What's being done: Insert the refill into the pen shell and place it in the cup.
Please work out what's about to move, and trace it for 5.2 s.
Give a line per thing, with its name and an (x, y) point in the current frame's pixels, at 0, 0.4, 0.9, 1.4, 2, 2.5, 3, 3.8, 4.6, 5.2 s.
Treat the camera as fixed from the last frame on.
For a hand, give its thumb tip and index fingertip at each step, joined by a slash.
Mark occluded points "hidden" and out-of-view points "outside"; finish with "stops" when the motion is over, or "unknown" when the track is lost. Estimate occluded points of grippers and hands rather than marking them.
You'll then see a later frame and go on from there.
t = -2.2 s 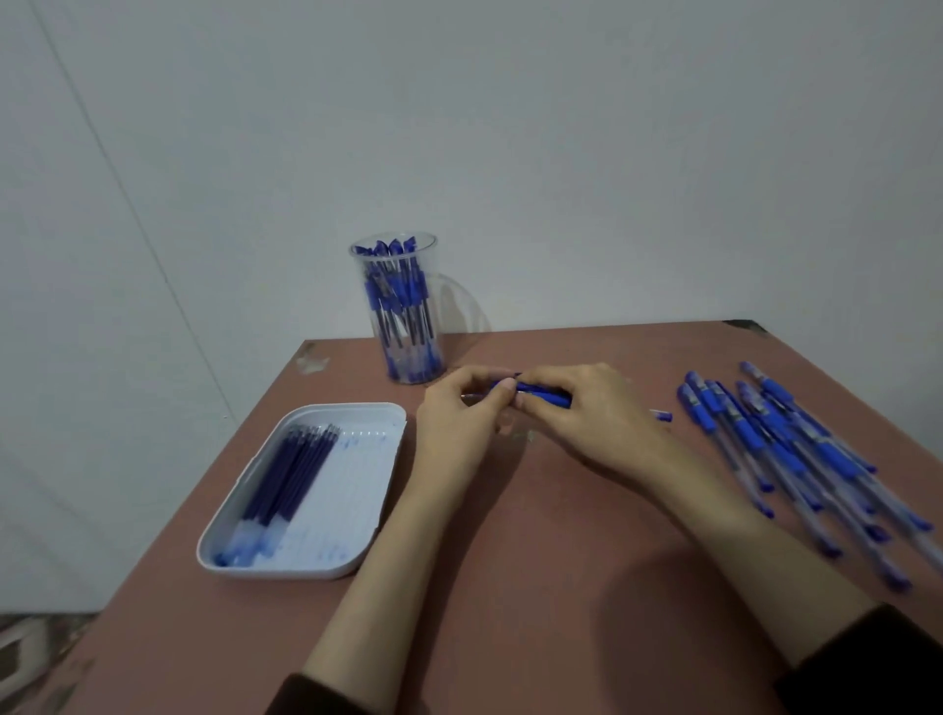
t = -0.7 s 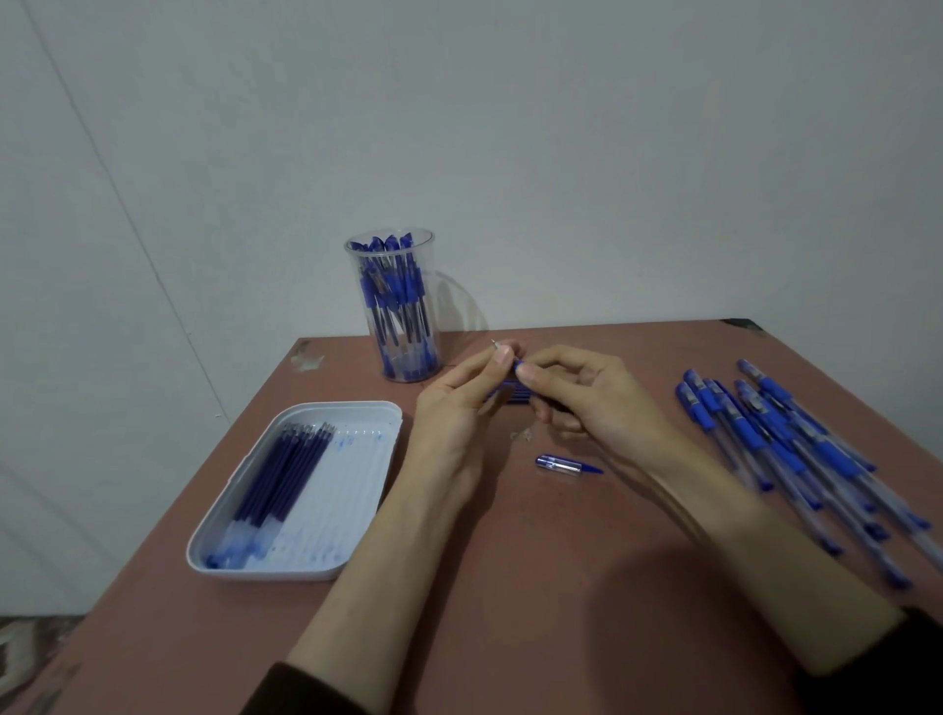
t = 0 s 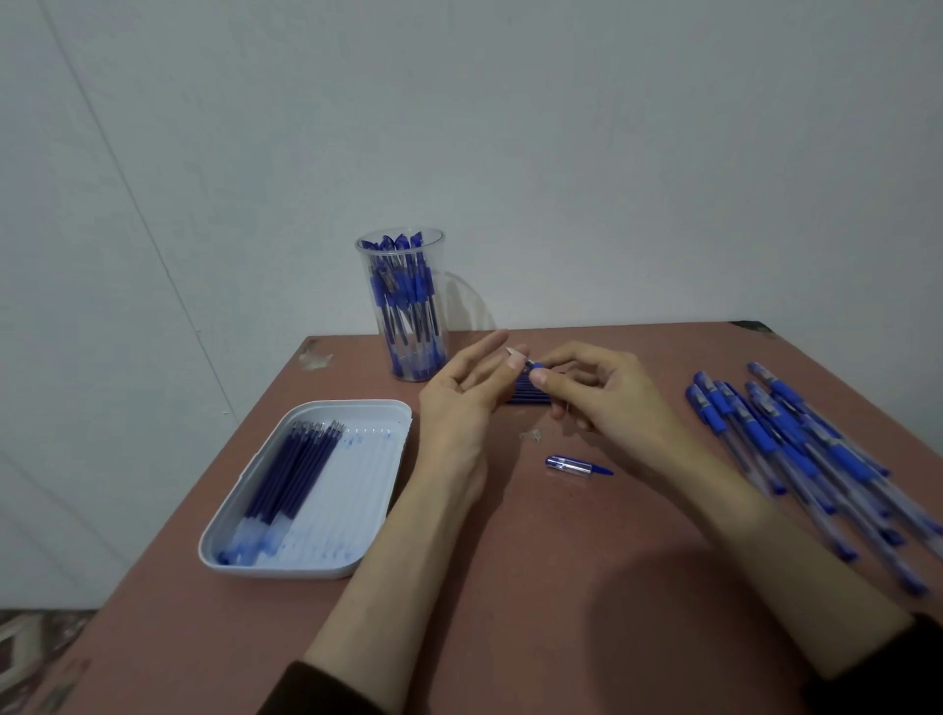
clear pen shell with blue grip: (572, 392) (609, 380) (611, 378) (604, 393) (587, 367) (589, 359) (576, 365) (559, 399) (588, 380) (588, 386)
small metal pen tip cone: (516, 355) (528, 403) (541, 440) stops
blue ink refill: hidden (552, 352) (553, 349) (524, 366) (493, 357) (520, 366) (512, 366) hidden hidden hidden
blue ink refill: hidden hidden hidden hidden hidden hidden hidden (318, 466) (451, 348) (451, 355)
left hand: (521, 358)/(509, 332) (533, 395)/(535, 385) (548, 431)/(549, 406) (490, 348)/(497, 351) (452, 337)/(457, 343) (434, 351)/(444, 343) (478, 354)/(489, 339) (328, 421)/(307, 449) (439, 340)/(425, 330) (443, 346)/(430, 338)
right hand: (529, 371)/(527, 374) (559, 365)/(565, 369) (560, 365)/(565, 367) (553, 389)/(554, 381) (507, 361)/(501, 358) (550, 361)/(537, 371) (538, 363)/(522, 366) (516, 389)/(512, 390) (543, 368)/(527, 365) (540, 375)/(525, 364)

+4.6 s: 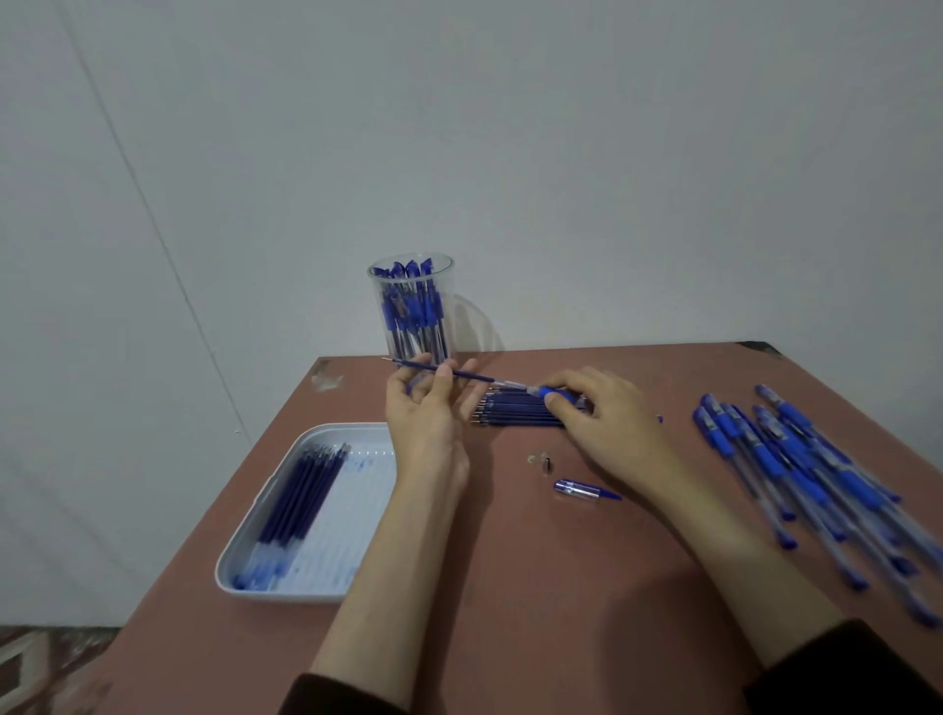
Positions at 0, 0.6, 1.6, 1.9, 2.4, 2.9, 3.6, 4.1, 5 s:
clear pen shell with blue grip: (595, 404) (595, 410) (595, 393) (588, 409) (580, 402) (563, 409) (556, 408) (570, 400) (610, 385)
clear pen cap with blue clip: (585, 489) (585, 489) (585, 489) (585, 489) (585, 489) (585, 489) (585, 489) (585, 489) (497, 397)
small metal pen tip cone: (547, 464) (547, 464) (544, 462) (500, 371) (512, 375) (517, 366) (511, 366) (520, 350) (539, 374)
blue ink refill: (460, 373) (460, 380) (592, 380) (577, 402) hidden hidden hidden hidden hidden
left hand: (449, 365)/(435, 355) (452, 370)/(439, 363) (549, 447)/(554, 441) (511, 377)/(510, 363) (521, 385)/(517, 360) (523, 352)/(527, 359) (518, 352)/(531, 361) (496, 346)/(533, 357) (504, 401)/(511, 381)
right hand: (550, 392)/(535, 389) (548, 399)/(533, 387) (586, 356)/(561, 344) (551, 388)/(535, 377) (541, 387)/(531, 380) (533, 373)/(525, 377) (516, 392)/(522, 380) (535, 375)/(537, 373) (573, 386)/(557, 377)

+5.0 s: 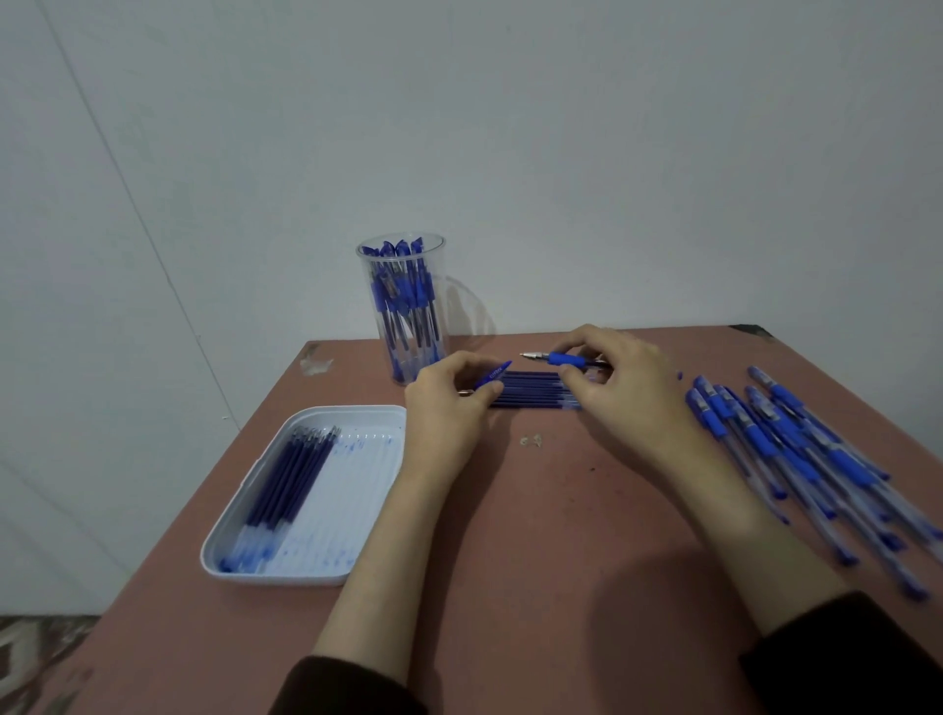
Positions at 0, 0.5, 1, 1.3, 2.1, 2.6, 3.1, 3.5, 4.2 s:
clear pen shell with blue grip: (604, 366) (587, 380) (586, 387) (581, 390) (422, 173) (428, 269) (432, 309) hidden hidden
clear pen cap with blue clip: (489, 377) (509, 382) (516, 388) (511, 388) (420, 101) (421, 215) (425, 250) hidden hidden
clear pen shell with blue grip: (821, 423) (821, 423) (821, 423) (821, 423) hidden hidden hidden hidden (864, 424)
left hand: (497, 382)/(504, 363) (514, 385)/(521, 360) (522, 392)/(526, 374) (516, 391)/(523, 370) (437, 299)/(361, 245) (437, 299)/(372, 248) (449, 303)/(358, 251) (537, 376)/(535, 345) (646, 427)/(675, 415)
right hand: (567, 367)/(551, 358) (549, 386)/(528, 371) (551, 392)/(534, 385) (542, 393)/(527, 387) (419, 151)/(427, 134) (433, 228)/(417, 206) (426, 227)/(420, 229) (535, 312)/(525, 315) (757, 370)/(805, 382)

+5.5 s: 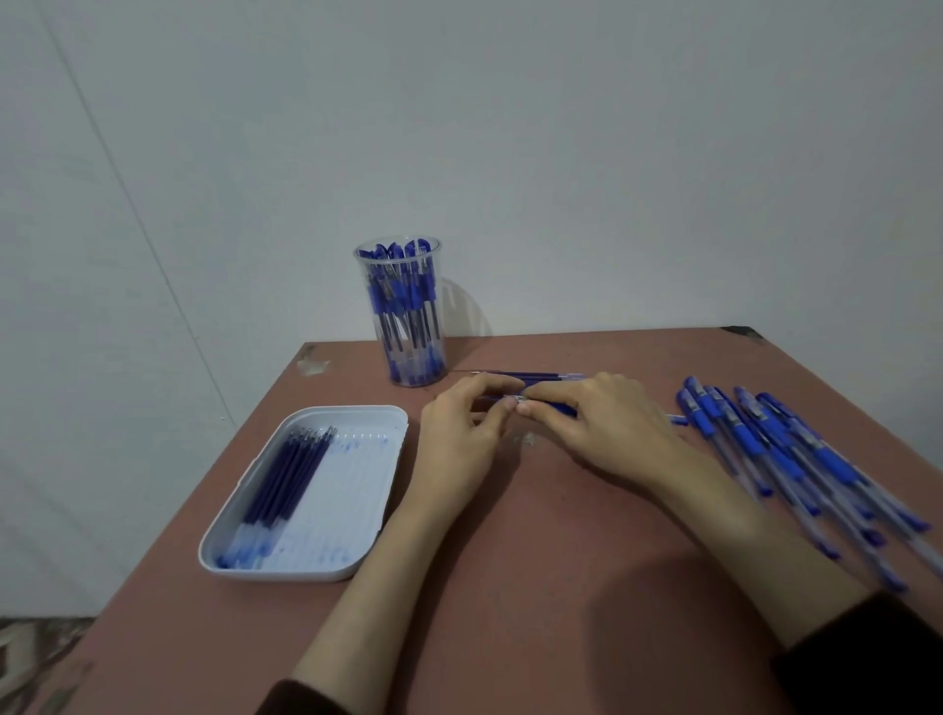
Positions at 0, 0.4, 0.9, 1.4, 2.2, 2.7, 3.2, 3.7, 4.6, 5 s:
clear pen shell with blue grip: (592, 413) (629, 398) (590, 392) (560, 427) (555, 402) (575, 397) (594, 393) (621, 385) (570, 396) (591, 358)
clear pen cap with blue clip: (501, 401) (512, 410) (565, 480) stops
small metal pen tip cone: hidden (560, 377) (529, 362) (506, 354) (506, 360) (503, 384) (481, 384) (524, 447) stops
blue ink refill: hidden hidden hidden hidden hidden hidden (510, 391) (551, 363) (505, 371) (539, 368)
left hand: (508, 395)/(522, 383) (503, 393)/(511, 389) (551, 436)/(555, 434) (511, 366)/(529, 360) (506, 370)/(489, 333) (506, 376)/(504, 357) (481, 371)/(492, 365) (528, 447)/(532, 408) (514, 378)/(519, 366) (516, 385)/(523, 372)
right hand: (518, 396)/(507, 390) (579, 398)/(575, 375) (549, 379)/(539, 376) (529, 374)/(502, 400) (521, 376)/(519, 386) (522, 395)/(520, 393) (540, 398)/(538, 390) (570, 377)/(573, 369) (527, 396)/(526, 381) (558, 375)/(540, 364)

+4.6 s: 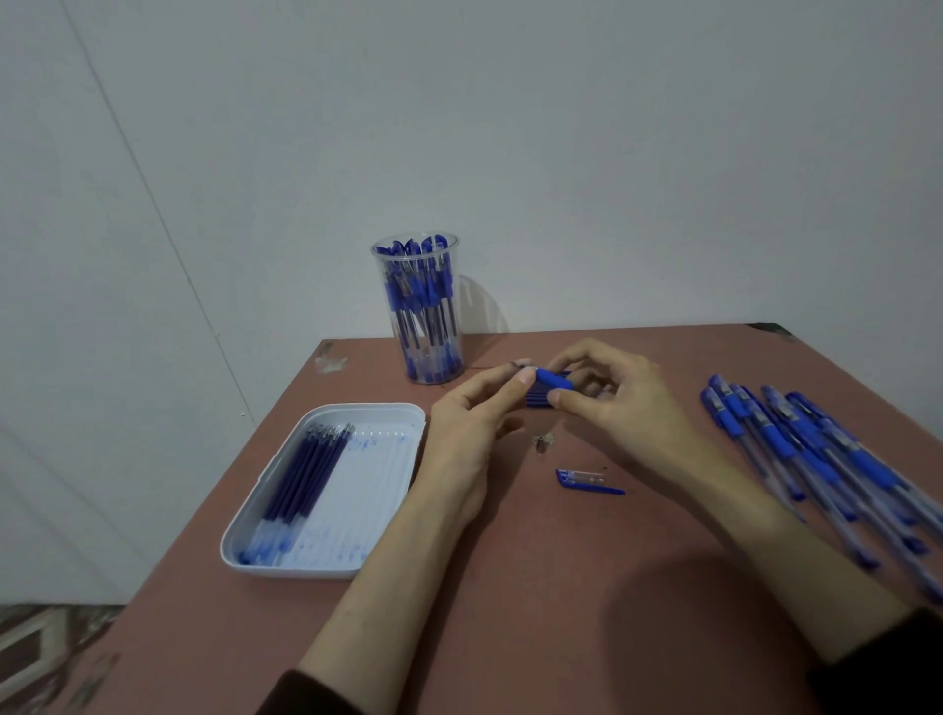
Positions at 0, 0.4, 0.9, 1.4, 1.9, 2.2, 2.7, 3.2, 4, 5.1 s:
clear pen shell with blue grip: (592, 395) (614, 355) (651, 340) (642, 372) (606, 358) (592, 362) (589, 358) (557, 396) (567, 397) (596, 382)
blue ink refill: (525, 369) (560, 366) (538, 359) (530, 365) (545, 361) (541, 369) (535, 369) hidden hidden hidden
left hand: (534, 376)/(539, 364) (536, 383)/(544, 370) (503, 367)/(506, 365) (486, 360)/(491, 360) (481, 366)/(468, 357) (483, 369)/(473, 359) (479, 370)/(471, 357) (383, 406)/(395, 393) (327, 448)/(330, 447) (486, 350)/(482, 345)
right hand: (547, 394)/(547, 379) (580, 373)/(560, 362) (625, 358)/(605, 348) (569, 358)/(568, 347) (561, 354)/(555, 359) (548, 364)/(549, 375) (542, 358)/(541, 364) (502, 386)/(505, 382) (524, 384)/(525, 391) (551, 378)/(542, 375)

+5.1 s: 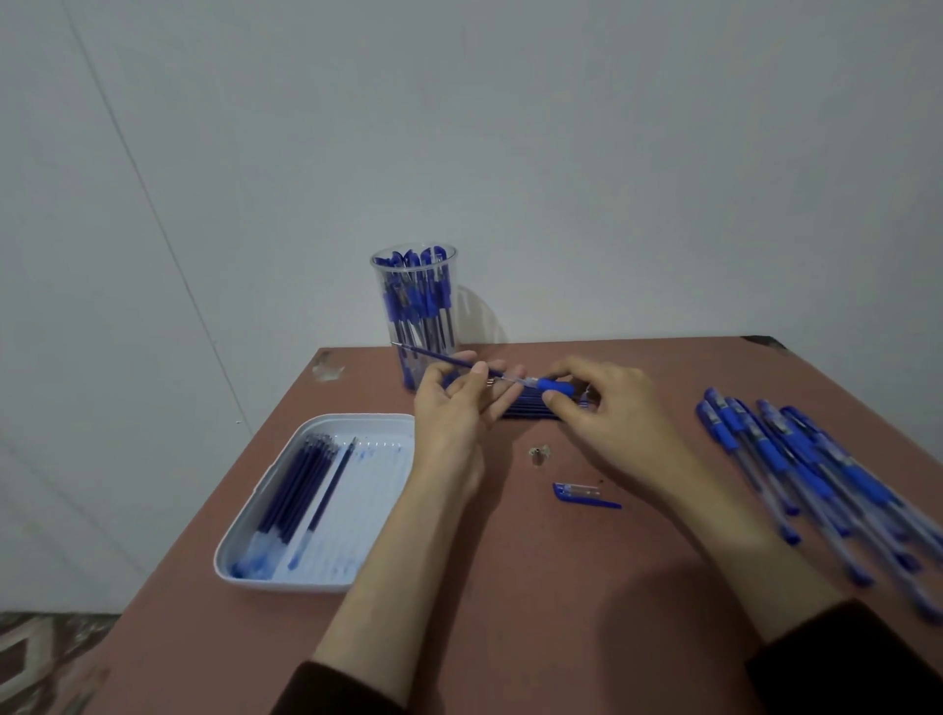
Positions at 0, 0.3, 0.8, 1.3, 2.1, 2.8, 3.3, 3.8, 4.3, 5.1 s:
clear pen shell with blue grip: (592, 395) (594, 395) (592, 398) (607, 380) (589, 395) (570, 405) (569, 401) (568, 398) (568, 396) (617, 386)
small metal pen tip cone: (539, 457) (539, 457) (539, 457) (540, 456) (505, 358) (521, 358) (527, 357) (519, 360) (516, 358) (559, 358)
blue ink refill: (457, 363) (459, 363) (482, 367) (605, 364) (577, 388) hidden hidden hidden hidden hidden
left hand: (483, 362)/(480, 357) (480, 359)/(475, 357) (502, 366)/(500, 361) (556, 457)/(555, 435) (513, 366)/(515, 351) (534, 360)/(546, 353) (535, 355)/(555, 355) (527, 360)/(505, 331) (533, 360)/(495, 329) (587, 493)/(588, 472)
right hand: (548, 391)/(539, 387) (551, 391)/(540, 384) (545, 392)/(537, 385) (598, 332)/(574, 327) (546, 380)/(537, 375) (540, 374)/(521, 382) (538, 369)/(517, 373) (534, 374)/(518, 376) (537, 369)/(518, 374) (581, 369)/(568, 367)

